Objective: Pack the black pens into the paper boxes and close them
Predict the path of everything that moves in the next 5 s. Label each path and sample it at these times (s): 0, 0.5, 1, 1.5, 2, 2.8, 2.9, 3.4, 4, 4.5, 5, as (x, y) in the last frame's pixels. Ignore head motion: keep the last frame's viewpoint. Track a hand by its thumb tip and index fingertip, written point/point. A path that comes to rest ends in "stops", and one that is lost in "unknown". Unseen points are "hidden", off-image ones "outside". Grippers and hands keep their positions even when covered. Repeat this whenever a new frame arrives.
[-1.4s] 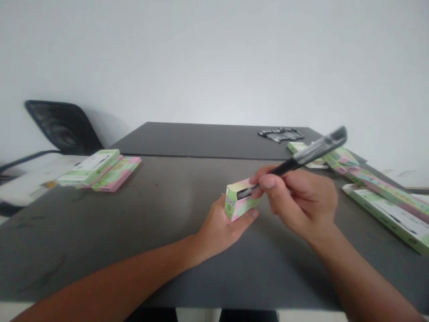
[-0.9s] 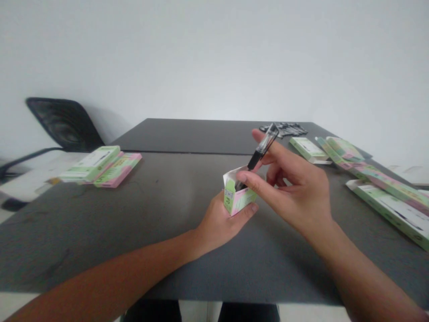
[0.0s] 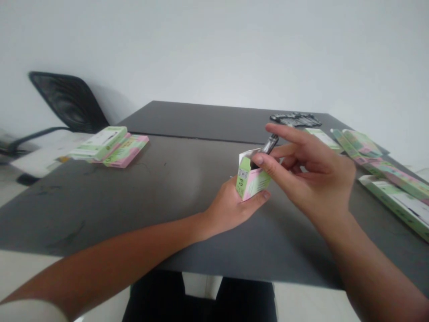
green and pink paper box: (252, 177) (253, 176) (254, 176) (261, 168) (268, 163) (272, 187) (273, 198) (255, 187) (251, 205) (243, 164) (241, 170)
black pen: (261, 155) (254, 166) hidden hidden hidden hidden hidden hidden hidden hidden hidden
left hand: (269, 192)/(265, 184) (268, 193)/(264, 181) (263, 196)/(265, 184) (267, 204)/(262, 175) (278, 199)/(270, 173) (269, 198)/(273, 183) (269, 206)/(273, 189) (270, 196)/(268, 183) (271, 200)/(269, 186) (261, 177)/(257, 170) (261, 181)/(258, 176)
right hand: (260, 159)/(269, 128) (258, 160)/(252, 153) (256, 159)/(255, 155) (257, 155)/(263, 141) (261, 156)/(271, 162) unknown

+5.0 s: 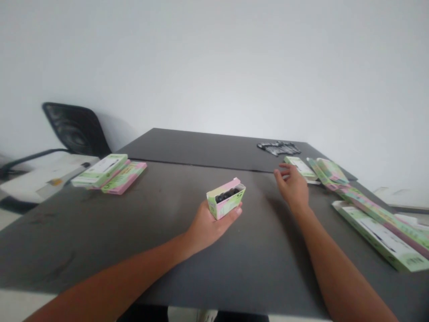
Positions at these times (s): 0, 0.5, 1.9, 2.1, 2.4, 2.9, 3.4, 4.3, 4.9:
green and pink paper box: (226, 199) (225, 203) hidden hidden (227, 204) (228, 198) (232, 199) (234, 209) (238, 217)
black pen: hidden hidden hidden hidden (266, 150) (260, 161) (275, 162) (278, 168) (275, 175)
right hand: (276, 171)/(280, 166) (265, 168)/(269, 167) (264, 151)/(267, 153) (263, 152)/(266, 154) (265, 149)/(265, 151) (266, 157)/(261, 155) (268, 161)/(269, 155) (263, 175)/(292, 169) (255, 187)/(285, 180)

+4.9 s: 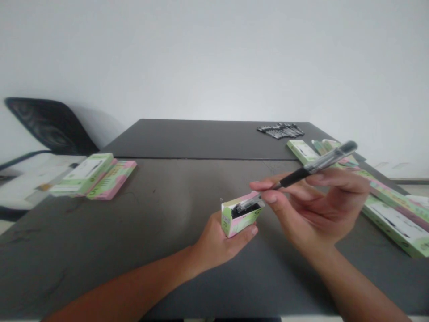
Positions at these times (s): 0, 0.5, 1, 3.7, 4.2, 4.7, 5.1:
black pen: (292, 179) (275, 193) (257, 194) (248, 201) (261, 197) hidden hidden
right hand: (263, 193)/(308, 187) (246, 215)/(276, 203) (241, 211)/(287, 151) (247, 207)/(243, 194) (249, 202)/(262, 198) (247, 203)/(257, 209) (247, 207)/(249, 200)

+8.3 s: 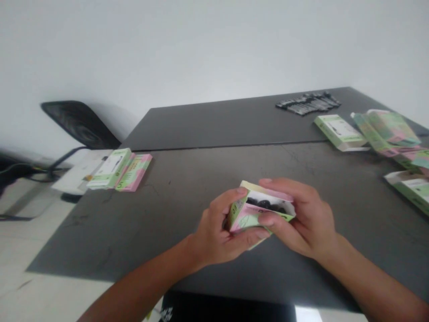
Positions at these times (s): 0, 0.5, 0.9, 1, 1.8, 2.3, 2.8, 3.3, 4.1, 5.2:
green and pink paper box: (258, 213) (254, 214) (248, 212) (243, 209) (243, 217) (246, 213) (246, 218) (249, 218) (244, 216) (246, 212)
left hand: (266, 240)/(242, 192) (272, 239)/(250, 208) (268, 237)/(236, 196) (265, 232)/(231, 191) (268, 237)/(236, 195) (263, 227)/(238, 193) (264, 229)/(243, 191) (266, 234)/(244, 180) (267, 228)/(251, 182) (264, 227)/(248, 182)
right hand: (259, 217)/(256, 185) (256, 226)/(253, 197) (257, 218)/(272, 189) (256, 216)/(268, 192) (251, 216)/(247, 201) (271, 193)/(265, 166) (257, 189)/(246, 183) (264, 190)/(253, 189) (256, 197)/(246, 184) (255, 198)/(248, 183)

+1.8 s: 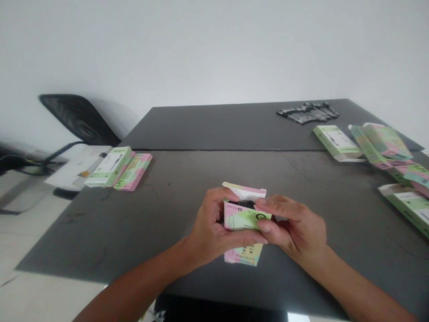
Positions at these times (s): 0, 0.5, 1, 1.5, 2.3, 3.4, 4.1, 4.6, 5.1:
green and pink paper box: (245, 224) (247, 219) (246, 225) (249, 224) (245, 222) (247, 218) (248, 213) (243, 215) (244, 222)
left hand: (268, 245)/(239, 203) (262, 234)/(239, 199) (263, 235)/(244, 197) (265, 241)/(246, 187) (267, 235)/(253, 189) (264, 234)/(249, 188) (260, 230)/(249, 195) (261, 230)/(257, 217) (262, 247)/(261, 231)
right hand: (254, 224)/(249, 208) (274, 201)/(269, 176) (259, 196)/(248, 190) (266, 197)/(254, 196) (257, 204)/(247, 190) (256, 204)/(249, 190) (258, 208)/(248, 193) (249, 224)/(239, 198) (255, 218)/(240, 203)

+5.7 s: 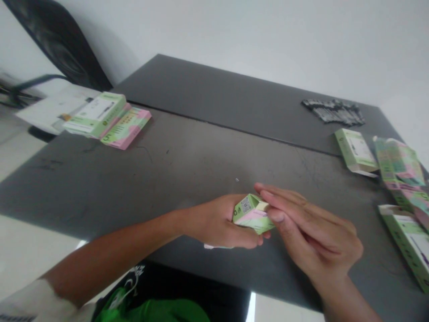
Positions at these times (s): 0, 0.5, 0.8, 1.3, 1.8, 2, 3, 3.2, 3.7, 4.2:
green and pink paper box: (251, 217) (245, 218) (244, 221) (249, 222) (246, 223) (239, 225) (231, 195) (219, 165) (233, 166) (114, 135)
left hand: (260, 250)/(264, 240) (257, 250)/(259, 243) (259, 256)/(247, 245) (262, 252)/(272, 239) (264, 250)/(261, 237) (264, 236)/(268, 212) (245, 171)/(251, 170) (223, 143)/(230, 145) unknown
right hand: (267, 214)/(264, 198) (259, 220)/(256, 200) (258, 226)/(252, 208) (265, 237)/(266, 217) (259, 224)/(283, 195) (264, 222)/(310, 157) (245, 206)/(259, 159) (232, 194)/(230, 197) (231, 191)/(233, 197) (118, 136)/(124, 150)

